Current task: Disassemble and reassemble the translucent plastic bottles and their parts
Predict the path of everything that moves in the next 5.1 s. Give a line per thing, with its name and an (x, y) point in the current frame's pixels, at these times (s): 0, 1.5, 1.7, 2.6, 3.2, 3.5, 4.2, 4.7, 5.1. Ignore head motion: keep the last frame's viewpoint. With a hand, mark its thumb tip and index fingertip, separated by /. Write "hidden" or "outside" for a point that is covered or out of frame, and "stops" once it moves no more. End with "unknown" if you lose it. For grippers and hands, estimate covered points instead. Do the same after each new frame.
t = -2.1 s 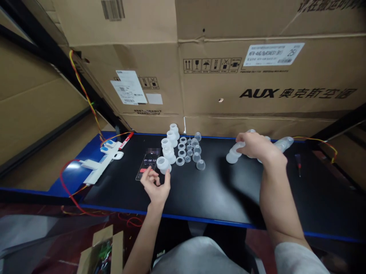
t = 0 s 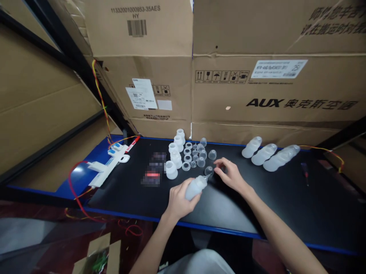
translucent bottle body: (194, 189) (184, 191) (187, 193) (163, 246) (167, 188) (166, 185) (167, 181) stops
translucent bottle body: (176, 159) (176, 159) (176, 159) (176, 159) (176, 159) (177, 159) (179, 226) (199, 217) (203, 228)
translucent screw ring: (201, 182) (191, 183) (194, 186) (257, 230) (183, 177) stops
translucent screw ring: hidden hidden hidden hidden hidden hidden (180, 224) (209, 201) (250, 181)
clear silicone nipple: (206, 177) (196, 168) stops
clear silicone nipple: hidden hidden hidden hidden hidden hidden (179, 222) (216, 194) (257, 179)
left hand: (198, 192)/(196, 181) (190, 194)/(186, 183) (192, 197)/(189, 183) (162, 235)/(173, 266) (171, 191)/(163, 182) (169, 190)/(158, 183) (195, 226)/(192, 214) (209, 235)/(209, 222) (212, 248)/(209, 232)
right hand: (213, 169)/(213, 165) (197, 171)/(194, 164) (194, 184)/(193, 176) (217, 233)/(212, 239) (181, 178)/(180, 168) (172, 159)/(172, 150) (175, 247)/(170, 219) (223, 196)/(213, 180) (259, 185)/(255, 167)

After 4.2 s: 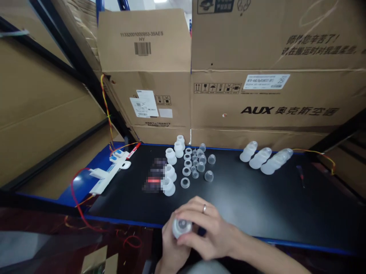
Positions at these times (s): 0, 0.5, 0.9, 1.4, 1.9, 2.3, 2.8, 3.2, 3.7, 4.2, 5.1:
translucent bottle body: (181, 231) (201, 219) (205, 232) (179, 215) (177, 217) (174, 207) (170, 209) (168, 196) (168, 184) stops
translucent bottle body: (259, 160) (259, 160) (259, 160) (259, 160) (259, 160) (259, 160) (259, 160) (259, 160) (259, 160) (259, 160) (229, 174)
translucent screw ring: (182, 226) (209, 203) (246, 182) (196, 217) (193, 219) (184, 203) (184, 199) (183, 192) (185, 188) stops
clear silicone nipple: (182, 224) (216, 195) (253, 180) (203, 216) (204, 193) (197, 180) stops
left hand: (197, 229)/(193, 217) (211, 236)/(210, 224) (214, 250)/(211, 235) (195, 224)/(190, 213) (193, 228)/(188, 209) (186, 208)/(179, 200) (179, 210)/(166, 204) (173, 204)/(166, 201) (170, 192)/(163, 186) (207, 215)/(201, 224) (225, 190)/(227, 186)
right hand: (179, 246)/(174, 218) (222, 197)/(213, 182) (255, 185)/(251, 169) (201, 226)/(200, 216) (204, 195)/(206, 192) (198, 182)/(194, 177) (185, 203)/(184, 203) (183, 198)/(184, 198) (193, 181)/(192, 179) (234, 150)/(233, 149) (242, 153)/(247, 147)

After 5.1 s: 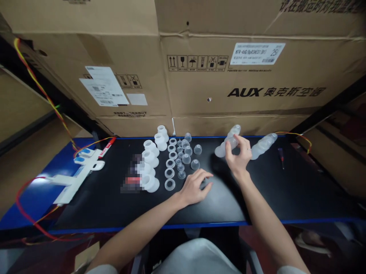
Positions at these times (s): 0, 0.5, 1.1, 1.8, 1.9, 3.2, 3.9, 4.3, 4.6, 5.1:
translucent bottle body: (217, 162) (199, 173) (204, 184) (215, 174) (214, 173) (212, 168) (214, 169) stops
clear dome cap: hidden (214, 154) (259, 138) (222, 150) (222, 151) hidden hidden hidden (227, 150) (227, 150)
translucent screw ring: hidden (207, 162) (217, 173) (216, 170) (215, 169) (215, 163) (219, 160) (220, 159) (212, 168) (210, 176)
clear silicone nipple: hidden hidden (226, 168) (218, 169) (217, 168) (216, 161) (222, 156) (224, 155) (214, 166) (213, 171)
left hand: (210, 182)/(213, 177) (205, 178)/(198, 162) (199, 174)/(213, 192) (218, 182)/(214, 168) (217, 180)/(213, 168) (216, 176)/(214, 167) (215, 175)/(213, 165) (214, 175)/(205, 155) (214, 175)/(207, 161) (212, 177)/(210, 170)
right hand: (228, 143)/(233, 135) (210, 159)/(211, 149) (264, 142)/(268, 134) (218, 153)/(218, 146) (219, 151)/(221, 143) (214, 164)/(214, 150) (224, 155)/(219, 148) (223, 157)/(221, 149) (212, 169)/(211, 161) (212, 175)/(209, 165)

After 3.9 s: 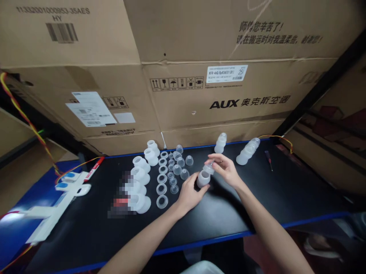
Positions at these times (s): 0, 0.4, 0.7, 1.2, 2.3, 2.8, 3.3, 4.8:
translucent screw ring: (208, 169) (209, 168) (201, 179) (200, 187) (197, 189) (200, 181) (207, 188) (203, 173)
clear silicone nipple: (210, 165) (213, 164) (204, 176) (203, 182) (218, 168) (216, 161) (206, 159) (211, 160)
left hand: (208, 185)/(205, 175) (207, 186)/(195, 166) (206, 186)/(197, 171) (203, 188)/(200, 181) (202, 196)/(197, 178) (204, 187)/(201, 176) (209, 196)/(208, 181) (202, 174)/(202, 170)
right hand: (212, 164)/(208, 157) (211, 166)/(210, 158) (202, 180)/(200, 171) (201, 186)/(198, 176) (218, 165)/(216, 165) (209, 159)/(207, 157) (207, 158)/(206, 158) (213, 157)/(213, 155)

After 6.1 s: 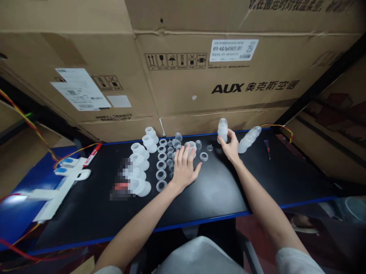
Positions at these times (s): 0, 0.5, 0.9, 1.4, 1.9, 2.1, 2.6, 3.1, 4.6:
translucent bottle body: (222, 133) (219, 170) (216, 168) (228, 142) (213, 151) (216, 150) (199, 164) (200, 170) (197, 175)
clear dome cap: (223, 123) (201, 172) (199, 172) (190, 165) (185, 161) stops
translucent screw ring: (223, 127) (208, 171) (206, 171) (224, 134) (207, 143) (216, 140) (213, 154) (213, 163) (201, 168)
clear silicone nipple: hidden hidden hidden (222, 126) (204, 137) (216, 132) (220, 149) (218, 159) (220, 148)
left hand: (199, 163)/(194, 148) (203, 179)/(202, 165) (202, 171)/(193, 178) (193, 167)/(187, 164) (188, 174)/(194, 168) (189, 170)/(198, 162) (201, 171)/(192, 160) (199, 179)/(192, 162) (199, 175)/(200, 166)
right hand: (219, 135)/(225, 129) (221, 173)/(210, 170) (216, 173)/(207, 171) (227, 147)/(224, 135) (209, 157)/(209, 143) (212, 154)/(213, 141) (210, 164)/(208, 154) (216, 151)/(222, 164) (218, 151)/(219, 147)

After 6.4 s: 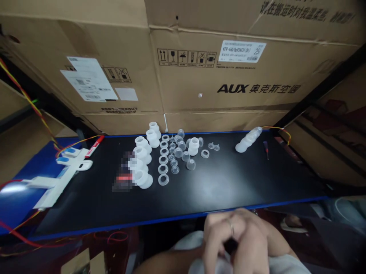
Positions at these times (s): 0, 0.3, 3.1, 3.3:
translucent bottle body: hidden (235, 241) (202, 154) (202, 154)
translucent screw ring: hidden (227, 190) (217, 161) (217, 161)
right hand: outside (226, 181)/(220, 168) unknown

